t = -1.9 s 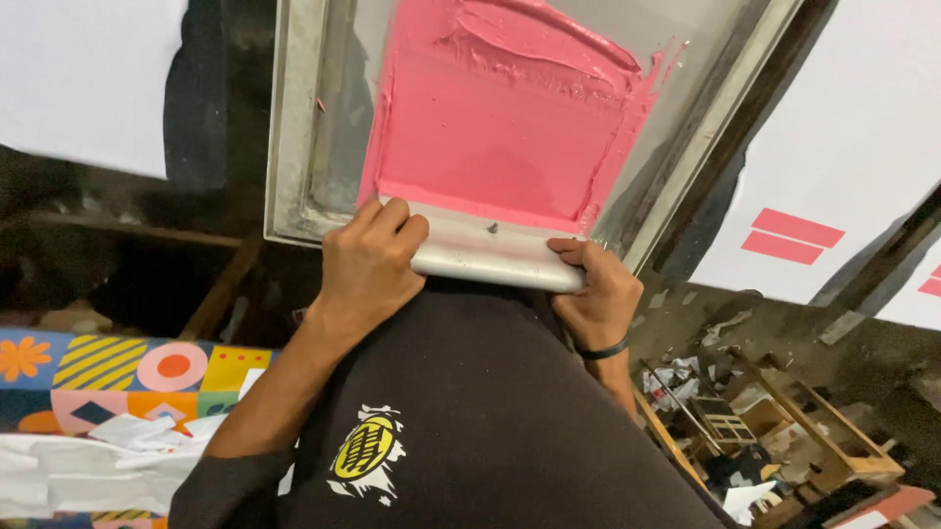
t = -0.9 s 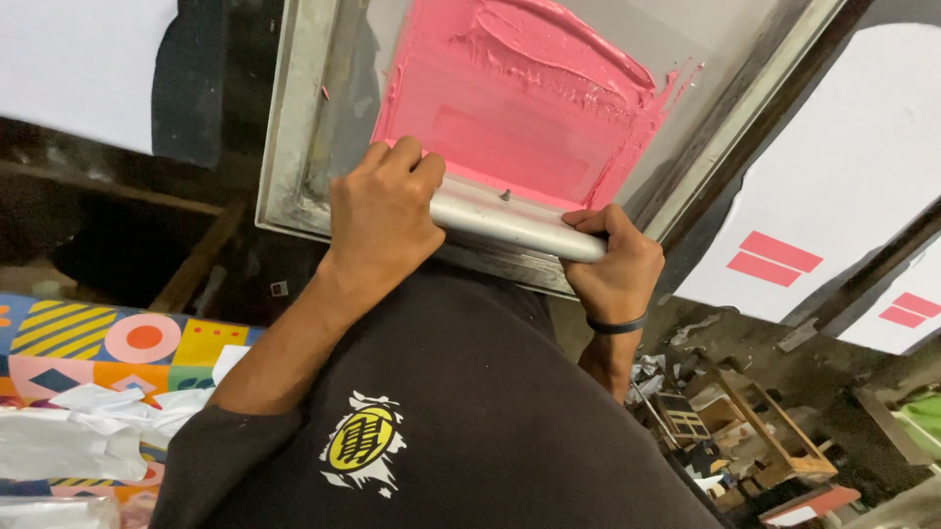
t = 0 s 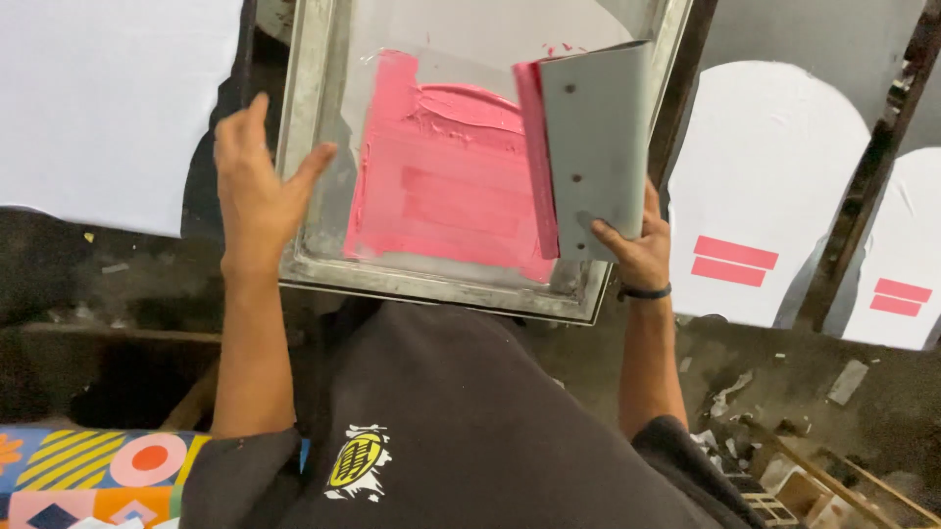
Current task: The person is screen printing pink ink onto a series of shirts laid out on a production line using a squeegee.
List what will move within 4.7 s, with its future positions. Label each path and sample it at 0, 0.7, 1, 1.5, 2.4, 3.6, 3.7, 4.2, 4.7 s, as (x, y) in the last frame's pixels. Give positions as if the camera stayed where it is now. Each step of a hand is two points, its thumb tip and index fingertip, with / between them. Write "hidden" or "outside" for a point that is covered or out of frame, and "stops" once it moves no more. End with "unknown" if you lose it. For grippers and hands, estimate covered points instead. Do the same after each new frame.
metal squeegee: (588, 154) (645, 143) (624, 119) (608, 119) (464, 215) (479, 185) (471, 203) stops
aluminum screen printing frame: (488, 88) (484, 84) (483, 63) (470, 71) (488, 79) stops
left hand: (332, 144)/(263, 97) (290, 147)/(274, 163) (264, 148)/(256, 164) (272, 135)/(254, 139) (379, 223)/(400, 213) (395, 180)/(409, 179) (392, 200)/(402, 201) (400, 206)/(406, 201) (398, 203)/(409, 194)
right hand: (595, 222)/(611, 187) (603, 200)/(613, 204) (602, 194)/(628, 171) (597, 184)/(617, 165) (525, 241)/(529, 233) (538, 215)/(538, 202) (535, 231)/(532, 219) (542, 236)/(539, 220) (541, 232)/(542, 216)

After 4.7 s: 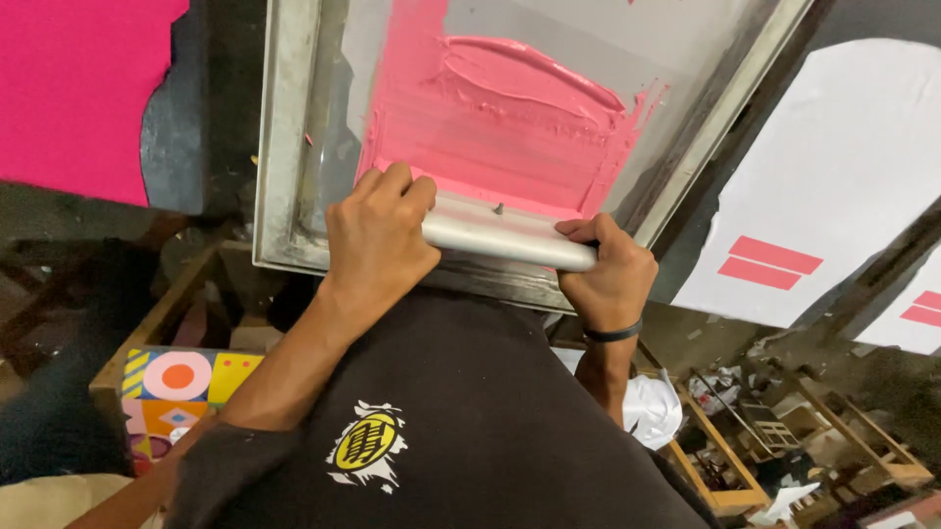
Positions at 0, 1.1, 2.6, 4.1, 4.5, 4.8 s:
metal squeegee: (497, 229) (511, 205) (698, 166) (595, 102) (502, 113) (483, 95)
aluminum screen printing frame: (532, 50) (532, 50) (522, 58) outside (491, 21) (491, 21)
left hand: (407, 219)/(421, 215) (421, 195)/(431, 187) (297, 104)/(274, 101) (264, 66)/outside (412, 105)/(409, 75) (377, 72)/(385, 62)
right hand: (566, 257)/(571, 246) (568, 234)/(583, 223) (641, 226)/(652, 221) (590, 206)/(617, 197) (565, 148)/(579, 152) (558, 140)/(564, 112)

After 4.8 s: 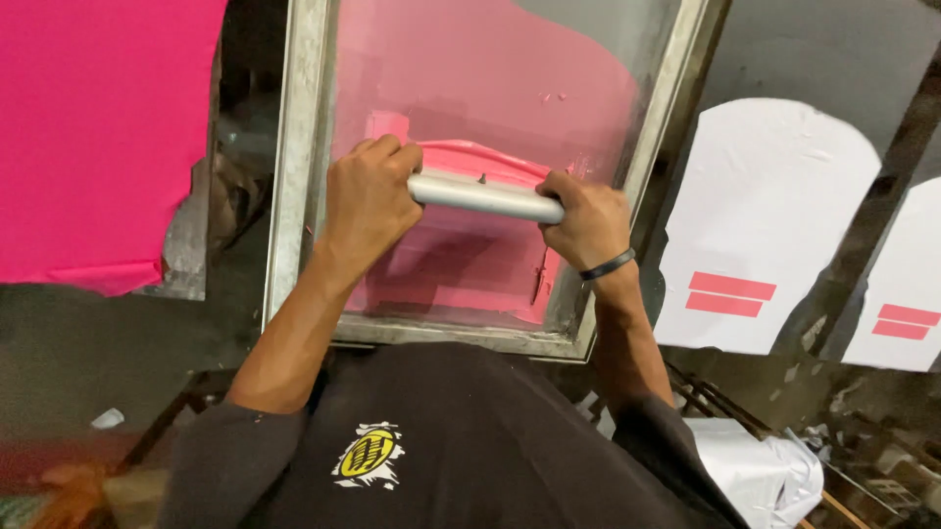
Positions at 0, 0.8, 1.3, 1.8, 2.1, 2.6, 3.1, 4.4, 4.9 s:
metal squeegee: (482, 193) (480, 265) (461, 310) (481, 215) (474, 270) (480, 283) (464, 316) (468, 310) (528, 209)
left hand: (400, 186)/(407, 179) (394, 261)/(406, 255) (383, 315)/(393, 315) (405, 212)/(407, 203) (396, 268)/(403, 258) (400, 276)/(407, 273) (382, 325)/(397, 322) (393, 301)/(400, 305) (381, 236)/(306, 165)
right hand: (546, 218)/(547, 197) (542, 284)/(534, 265) (529, 334)/(518, 312) (542, 239)/(545, 222) (529, 284)/(532, 269) (537, 299)/(535, 283) (530, 343)/(520, 325) (528, 322)/(528, 309) (565, 278)/(580, 251)

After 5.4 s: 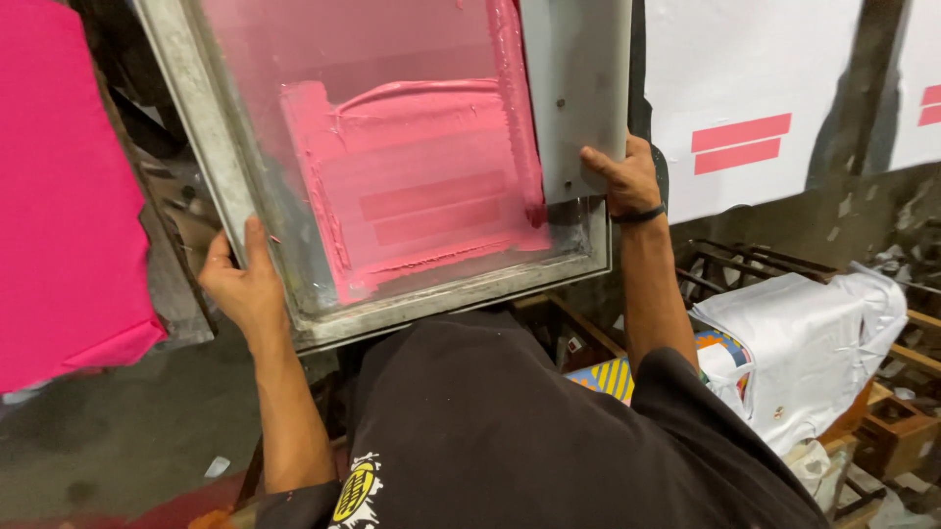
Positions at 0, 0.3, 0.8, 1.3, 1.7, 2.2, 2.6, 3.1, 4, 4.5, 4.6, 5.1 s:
metal squeegee: (570, 91) (581, 84) (355, 54) (369, 45) (493, 50) (385, 168) (413, 265) (395, 223) (402, 234) (390, 193) (370, 140) (411, 268)
aluminum screen printing frame: (404, 81) (409, 73) (219, 57) (237, 68) (280, 70) (177, 151) stops
left hand: (256, 216)/(252, 223) (259, 214)/(254, 215) (64, 211)/(90, 227) (81, 210)/(73, 206) (190, 180)/(164, 178) (316, 186)/(313, 161) (349, 296)/(357, 287) (312, 247)/(315, 237) (327, 262)/(327, 250) (304, 225)/(307, 213) (281, 161)/(283, 149) (342, 300)/(342, 293)
right hand: (571, 151)/(579, 140) (572, 159)/(586, 148) (391, 142)/(403, 122) (408, 130)/(419, 117) (481, 122)/(495, 117) (436, 162)/(444, 157) (481, 264)/(477, 264) (468, 221)/(459, 211) (472, 229)/(474, 217) (464, 195)/(463, 174) (446, 139)/(441, 126) (484, 263)/(472, 254)

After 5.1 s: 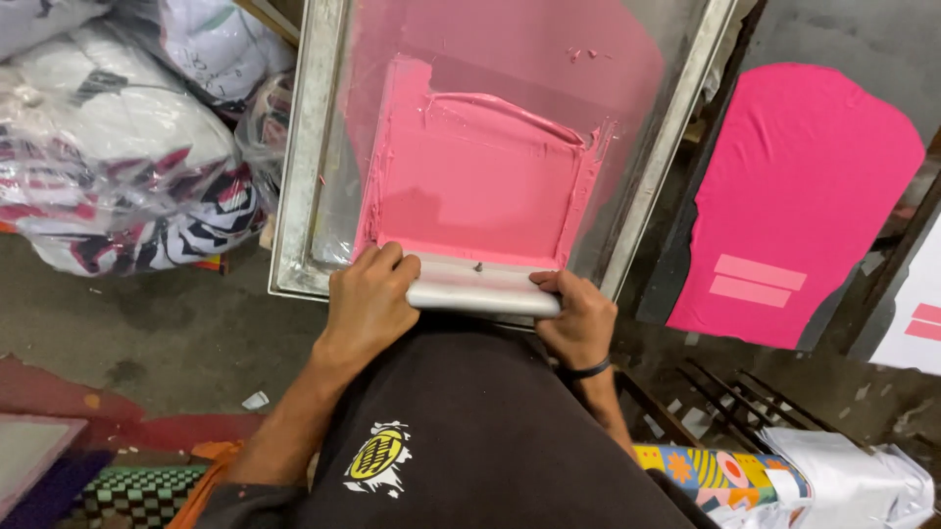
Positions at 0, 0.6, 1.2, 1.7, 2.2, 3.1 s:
metal squeegee: (478, 285) (493, 250) (495, 279) (510, 153) (576, 142) (628, 211)
aluminum screen printing frame: (504, 96) (504, 96) (504, 96) (495, 99) (462, 95) (487, 127)
left hand: (401, 289)/(406, 283) (415, 243)/(418, 235) (414, 271)/(423, 265) (317, 169)/(237, 93) (236, 152)/(231, 180) (284, 147)/(297, 168)
right hand: (543, 306)/(540, 293) (554, 269)/(557, 257) (562, 295)/(561, 285) (544, 238)/(564, 216) (571, 200)/(590, 177) (581, 249)/(590, 244)

